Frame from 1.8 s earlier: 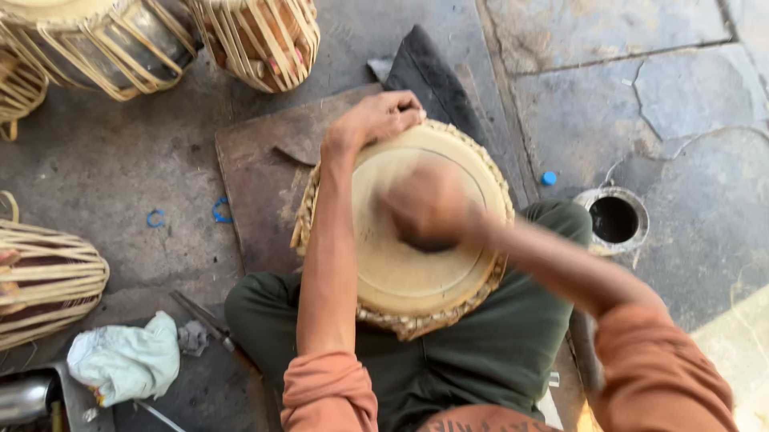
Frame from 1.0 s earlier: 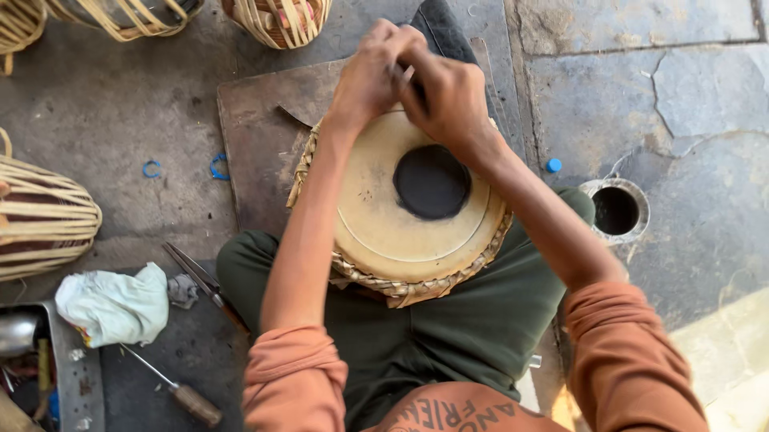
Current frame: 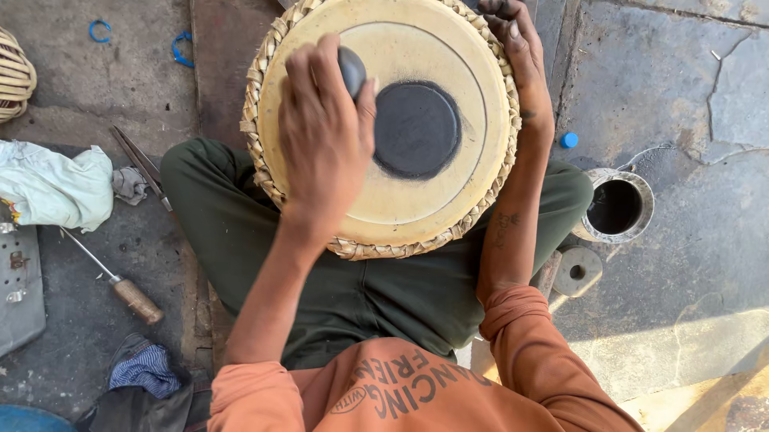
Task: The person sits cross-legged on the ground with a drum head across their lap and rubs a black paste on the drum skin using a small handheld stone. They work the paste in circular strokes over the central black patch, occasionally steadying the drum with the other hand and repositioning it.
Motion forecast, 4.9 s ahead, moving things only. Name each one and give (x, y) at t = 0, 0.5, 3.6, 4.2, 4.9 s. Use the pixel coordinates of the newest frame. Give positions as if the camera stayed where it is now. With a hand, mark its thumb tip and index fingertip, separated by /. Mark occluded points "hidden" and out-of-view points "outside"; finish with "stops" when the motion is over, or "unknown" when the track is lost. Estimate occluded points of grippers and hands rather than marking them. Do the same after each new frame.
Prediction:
tabla drum with cream skin and black patch: (382, 125) (379, 129) (343, 130) (347, 131) (340, 127)
smooth black polishing stone: (346, 74) (351, 130) hidden hidden hidden
left hand: (374, 90)/(341, 53) (331, 70)/(349, 89) (385, 52)/(375, 60) (393, 186)/(379, 195) (357, 74)/(343, 87)
right hand: (516, 37)/(492, 5) (524, 23)/(502, 5) (462, 21)/(451, 27) (459, 18)/(448, 20) (461, 21)/(451, 28)

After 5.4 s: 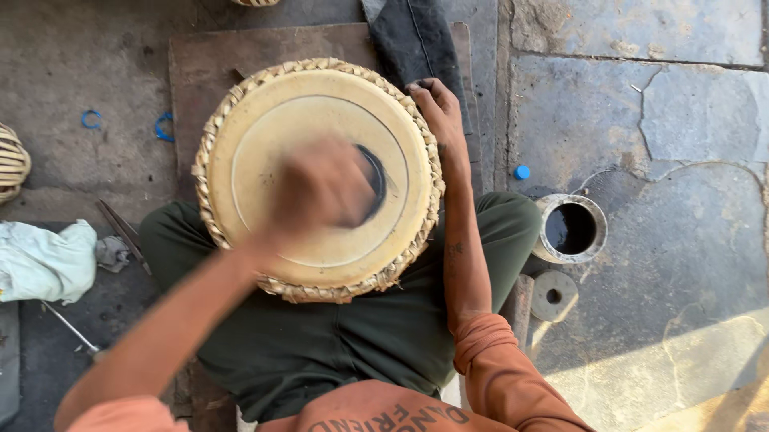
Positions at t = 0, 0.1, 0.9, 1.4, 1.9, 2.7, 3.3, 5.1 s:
tabla drum with cream skin and black patch: (318, 180) (320, 181) (337, 178) (330, 171) (328, 175) (334, 184) (338, 175) (320, 165)
left hand: (353, 178)/(341, 192) (373, 200)/(360, 213) (371, 152)/(364, 168) (365, 127)/(362, 138) (326, 122)/(320, 134) (360, 197)/(346, 207) (300, 97)/(290, 116) unknown
right hand: (415, 83)/(407, 89) (413, 83)/(406, 86) (417, 86)/(419, 81) (419, 87)/(411, 92) (411, 86)/(394, 69) (402, 108)/(389, 75) (425, 117)/(414, 97) (418, 110)/(400, 92)

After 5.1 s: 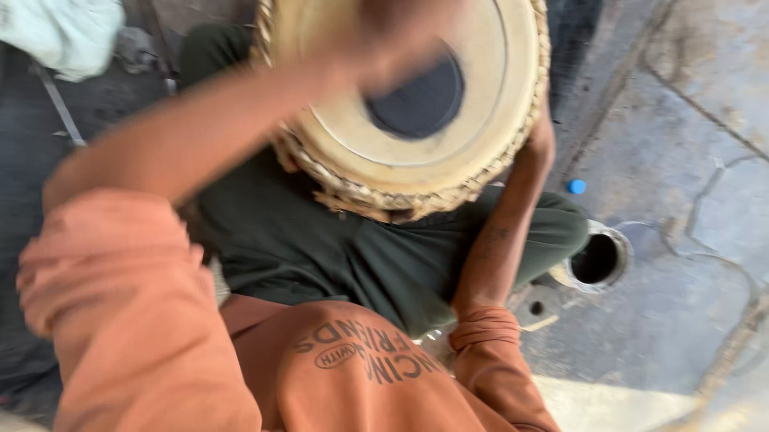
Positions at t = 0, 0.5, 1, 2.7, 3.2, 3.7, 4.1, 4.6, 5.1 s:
tabla drum with cream skin and black patch: (402, 78) (410, 89) (414, 92) (416, 99) (416, 93) (410, 87) (410, 84) (413, 102) (422, 104)
right hand: (537, 74)/(527, 45) (543, 91)/(534, 61) (548, 92)/(540, 62) (548, 102)/(541, 68) (557, 73)/(546, 34) (558, 63)/(545, 25) (558, 65)/(545, 27) (569, 78)/(556, 40) (572, 79)/(558, 39)

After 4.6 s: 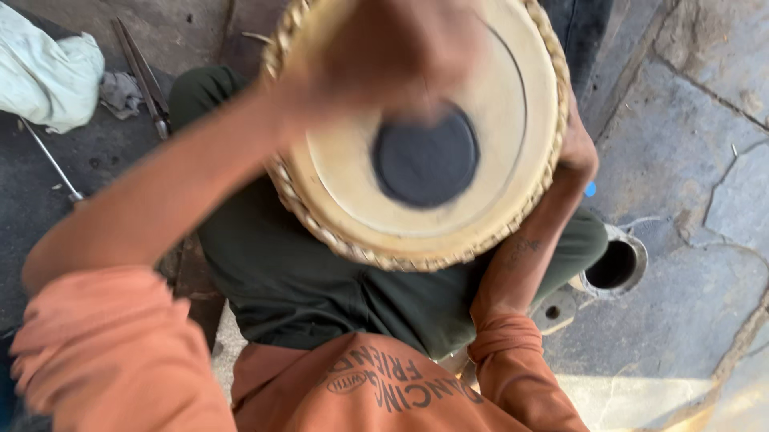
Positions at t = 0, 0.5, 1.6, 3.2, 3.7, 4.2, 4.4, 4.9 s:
tabla drum with cream skin and black patch: (416, 122) (426, 123) (417, 117) (406, 115) (412, 117) (417, 109) (414, 113) (433, 123)
left hand: (463, 101)/(446, 99) (440, 165)/(417, 165) (459, 141)/(433, 139) (490, 233)/(465, 227) (448, 126)/(419, 125) (431, 83)/(400, 88) (462, 216)/(434, 211) (444, 115)/(414, 114)
right hand: (582, 93)/(565, 49) (585, 94)/(567, 48) (580, 79)/(569, 26) (566, 89)/(541, 45) (579, 84)/(551, 32) (582, 81)/(553, 26) (581, 83)/(555, 28) (590, 113)/(560, 73)

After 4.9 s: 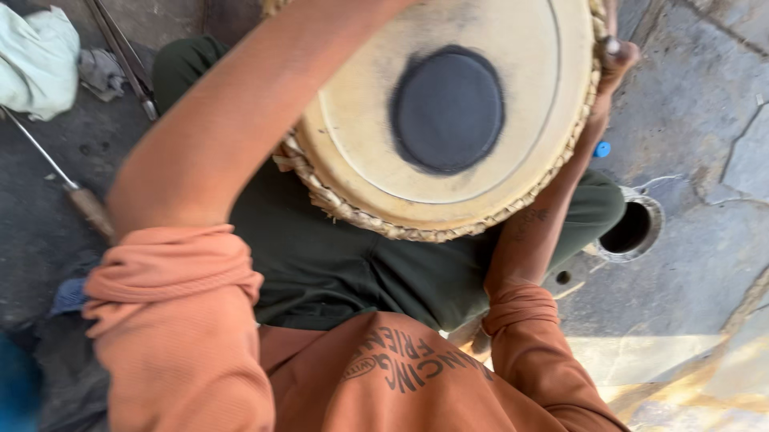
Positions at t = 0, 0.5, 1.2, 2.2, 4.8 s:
tabla drum with cream skin and black patch: (439, 82) (433, 98) (432, 102) (419, 146) (390, 95)
left hand: (453, 70)/(421, 71) (444, 40)/(414, 47) (442, 44)/(416, 55) (422, 95)/(396, 103) unknown
right hand: (609, 60)/(577, 17) (623, 61)/(586, 19) (622, 64)/(596, 46) (415, 304)/(425, 267) (534, 22)/outside

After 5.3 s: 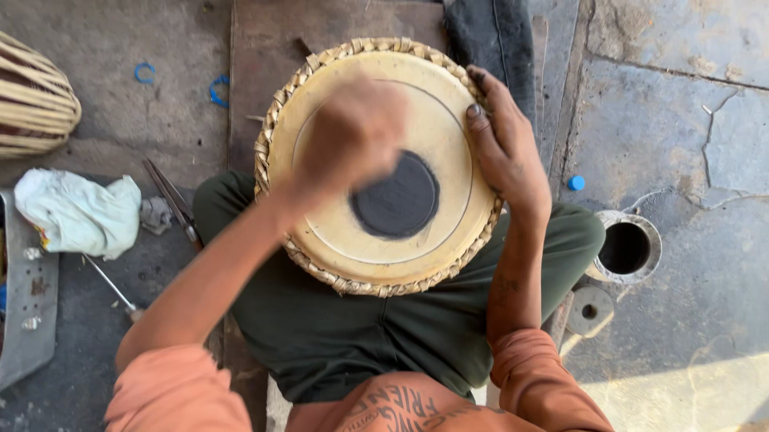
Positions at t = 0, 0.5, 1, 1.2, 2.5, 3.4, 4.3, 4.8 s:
tabla drum with cream skin and black patch: (382, 166) (380, 163) (393, 187) (393, 187) (395, 177) (395, 175) (395, 175) (418, 155)
left hand: (422, 159)/(416, 163) (425, 176)/(419, 185) (439, 224)/(428, 233) (401, 132)/(395, 147) (428, 174)/(425, 179) (389, 117)/(381, 127) (372, 105)/(366, 116) unknown
right hand: (476, 110)/(477, 72) (478, 104)/(479, 69) (500, 150)/(517, 139) (508, 162)/(524, 157) (507, 145)/(493, 86) (502, 138)/(490, 83) (501, 138)/(489, 83) (520, 114)/(508, 66)

